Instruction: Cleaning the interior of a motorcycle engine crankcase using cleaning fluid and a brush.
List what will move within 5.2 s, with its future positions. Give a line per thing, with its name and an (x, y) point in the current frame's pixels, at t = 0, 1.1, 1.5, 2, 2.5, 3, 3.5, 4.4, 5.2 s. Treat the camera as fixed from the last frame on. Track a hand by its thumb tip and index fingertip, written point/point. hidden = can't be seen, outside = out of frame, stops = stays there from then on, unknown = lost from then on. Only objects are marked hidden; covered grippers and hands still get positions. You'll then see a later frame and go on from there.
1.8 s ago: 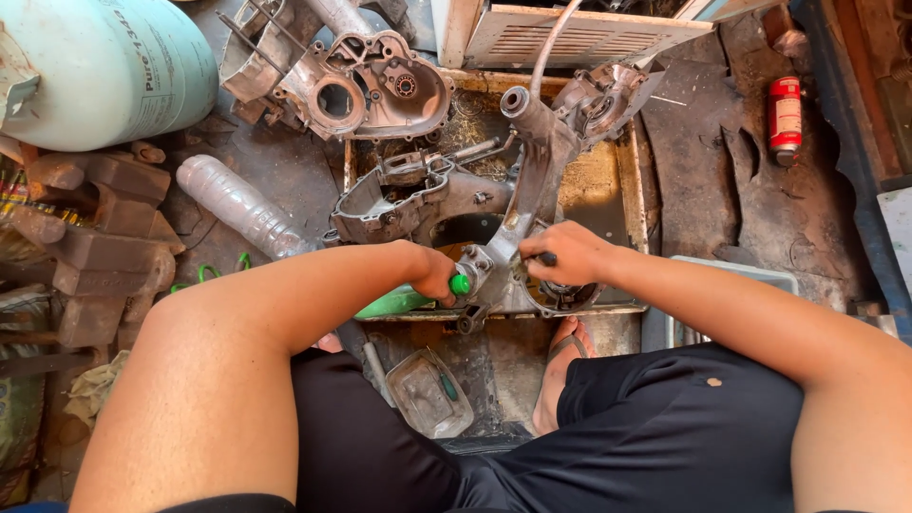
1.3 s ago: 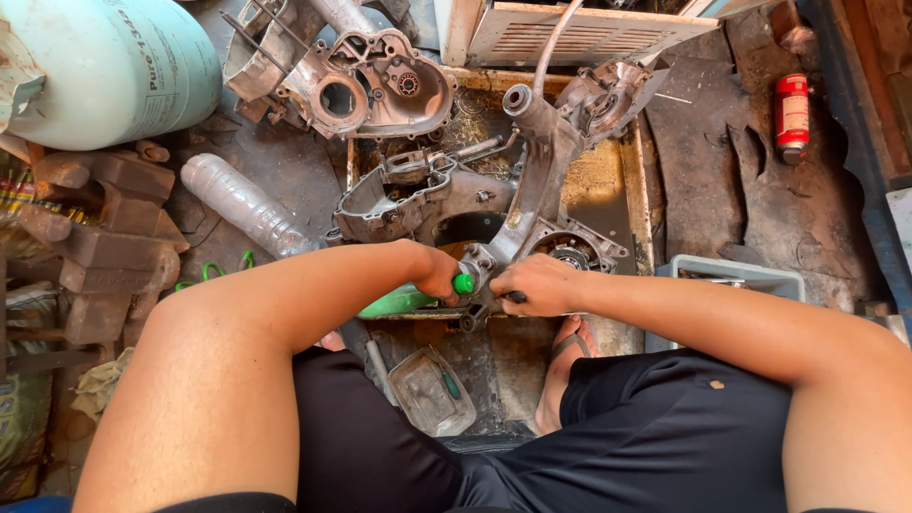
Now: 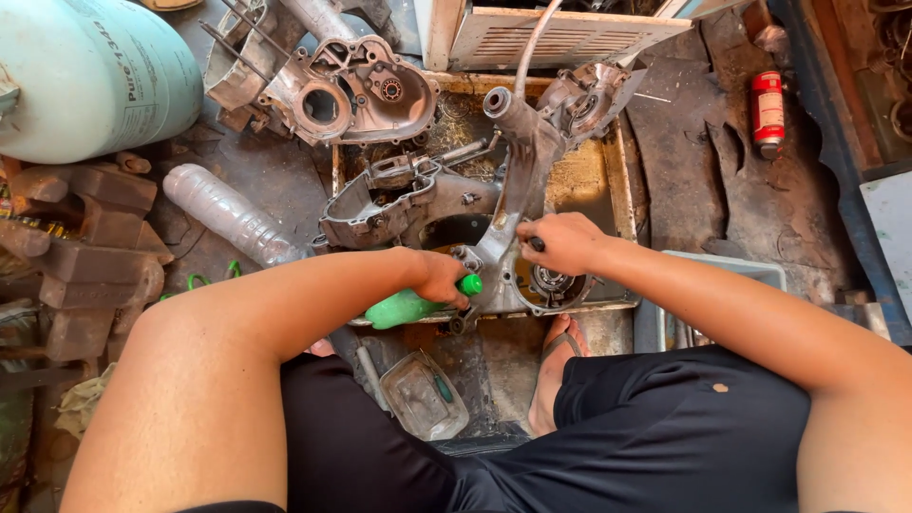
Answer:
small black-handled brush: (527, 238) (535, 225) (534, 217) (510, 250) (516, 263) (522, 240) (534, 214) (497, 288) (555, 194)
right hand: (524, 250)/(530, 252) (527, 231)/(534, 230) (531, 220)/(533, 228) (509, 259)/(515, 261) (510, 275)/(512, 276) (518, 243)/(522, 252) (528, 221)/(535, 224) (498, 297)/(502, 296) (554, 204)/(560, 207)

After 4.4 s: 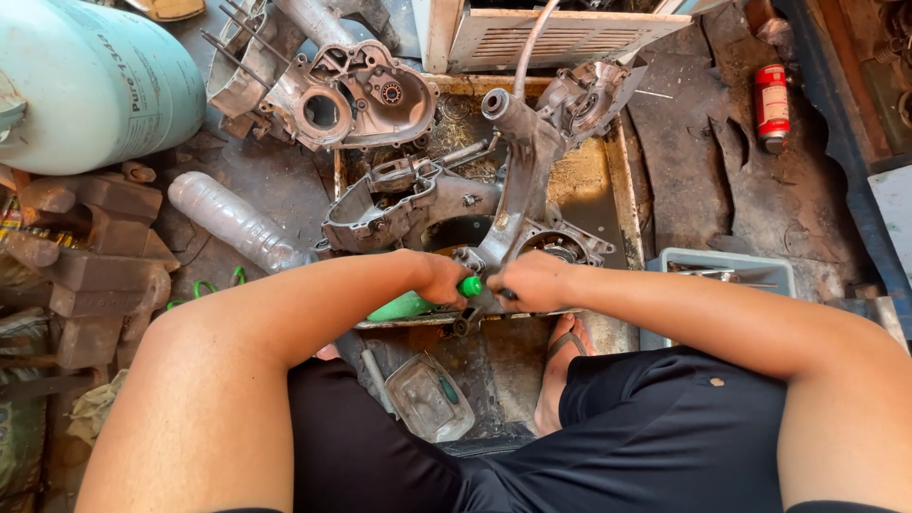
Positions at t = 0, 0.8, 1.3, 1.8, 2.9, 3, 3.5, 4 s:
small black-handled brush: (500, 291) (557, 195) (557, 225) (570, 202) (576, 186) (558, 221) (551, 232) (530, 238)
right hand: (502, 300)/(506, 299) (556, 206)/(562, 208) (555, 233)/(559, 232) (565, 204)/(568, 215) (568, 194)/(581, 197) (555, 230)/(562, 233) (551, 245)/(554, 239) (525, 244)/(525, 247)

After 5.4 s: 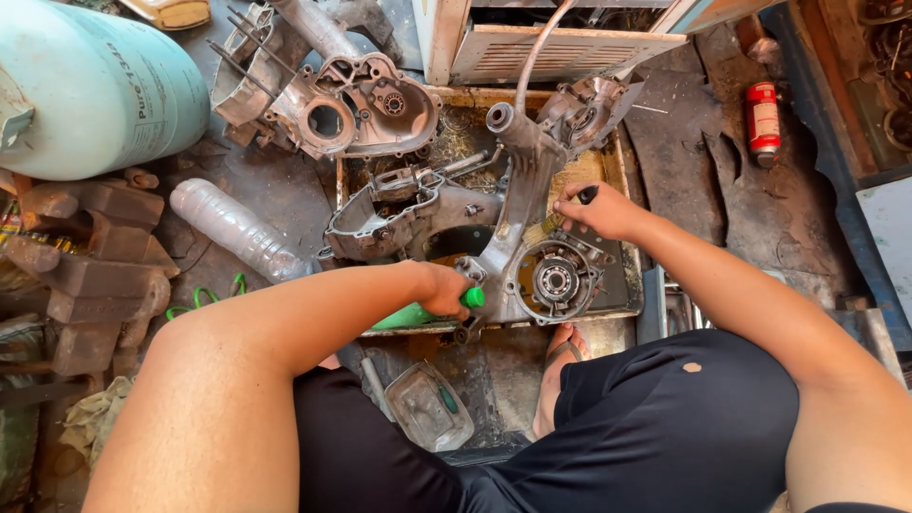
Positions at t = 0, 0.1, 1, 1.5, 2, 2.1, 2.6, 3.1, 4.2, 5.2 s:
small black-handled brush: (571, 205) (565, 207) (516, 230) (514, 240) (514, 265) (514, 263) (510, 263) (522, 254) (520, 240) (520, 228)
right hand: (559, 209)/(559, 216) (551, 212)/(555, 217) (519, 243)/(526, 229) (517, 254)/(519, 244) (506, 274)/(507, 275) (506, 278)/(510, 280) (502, 280)/(508, 280) (513, 260)/(517, 267) (512, 259)/(514, 257) (518, 238)/(528, 240)

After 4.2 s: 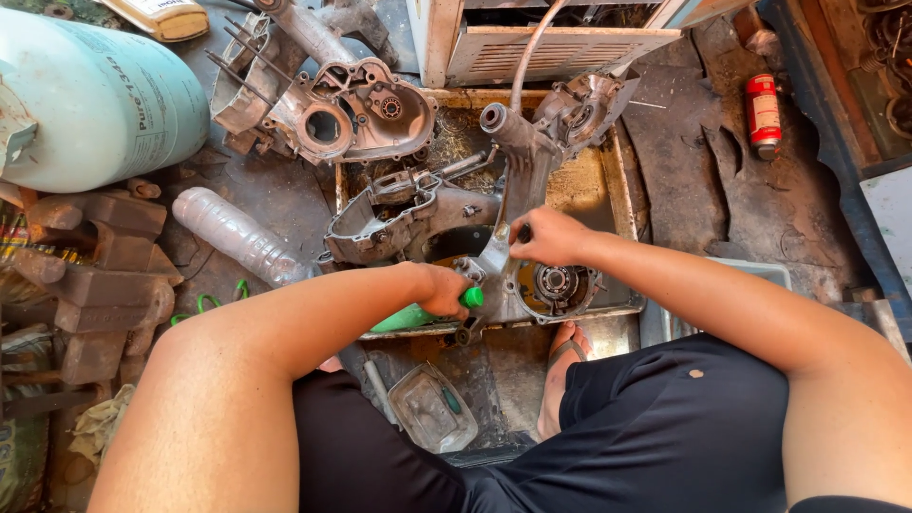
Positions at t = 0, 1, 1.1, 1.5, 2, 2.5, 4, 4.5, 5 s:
small black-handled brush: (517, 239) (516, 227) (520, 221) (527, 216) (529, 224) (529, 218) (510, 254) (525, 230) (515, 244)
right hand: (510, 258)/(511, 256) (515, 237)/(525, 239) (519, 231)/(531, 225) (513, 225)/(521, 224) (519, 226)/(517, 230) (518, 223)/(525, 223) (505, 268)/(505, 276) (520, 233)/(523, 237) (504, 249)/(508, 251)

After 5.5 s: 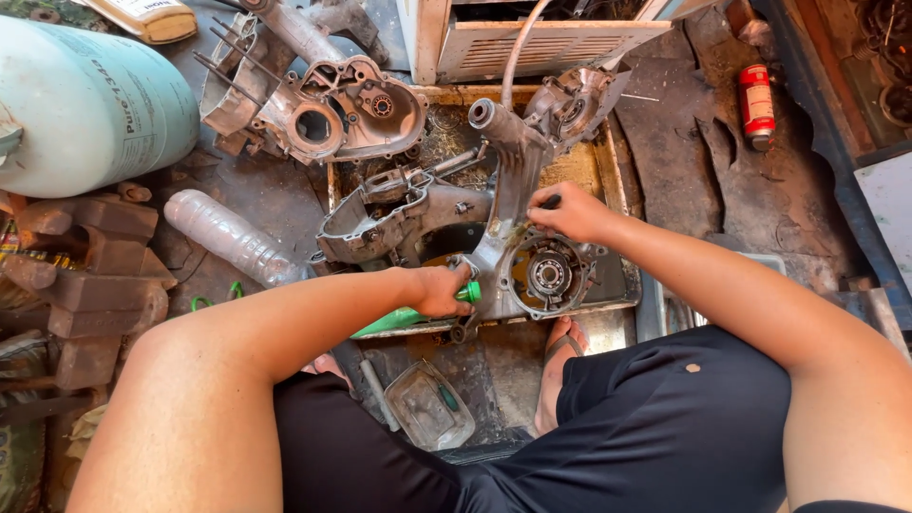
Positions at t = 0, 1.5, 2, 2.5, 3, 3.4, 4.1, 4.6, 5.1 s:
green plastic bottle with green cap: (405, 313) (437, 293) (430, 293) (415, 284) (415, 296) stops
small black-handled brush: (540, 208) (548, 230) (546, 230) (517, 268) (498, 276) (503, 291) (507, 245) (498, 276) (502, 262)
left hand: (475, 312)/(462, 282) (488, 269)/(485, 243) (481, 271)/(481, 242) (474, 270)/(464, 256) (467, 293)/(469, 267) (466, 294)/(468, 269) stops
right hand: (532, 216)/(531, 222) (543, 231)/(538, 229) (543, 232)/(539, 230) (510, 275)/(507, 275) (491, 288)/(492, 287) (497, 303)/(498, 300) (506, 254)/(516, 259) (500, 286)/(506, 280) (493, 276)/(496, 275)

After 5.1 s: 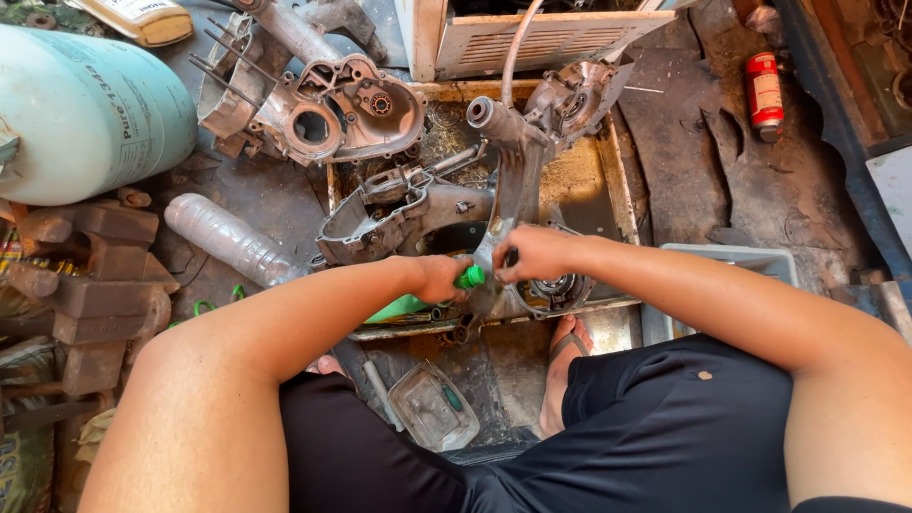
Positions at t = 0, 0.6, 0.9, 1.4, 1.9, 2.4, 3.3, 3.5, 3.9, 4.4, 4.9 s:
small black-handled brush: (504, 264) (504, 289) (499, 276) (529, 220) (515, 257) (510, 235) (518, 239) (516, 252) (523, 233) (513, 245) (530, 227)
right hand: (495, 279)/(498, 277) (509, 305)/(513, 296) (502, 287)/(503, 282) (520, 226)/(529, 229) (509, 278)/(509, 270) (503, 247)/(503, 250) (519, 253)/(523, 249) (508, 268)/(505, 264) (514, 245)/(513, 247) (512, 264)/(511, 261) (523, 239)/(530, 232)

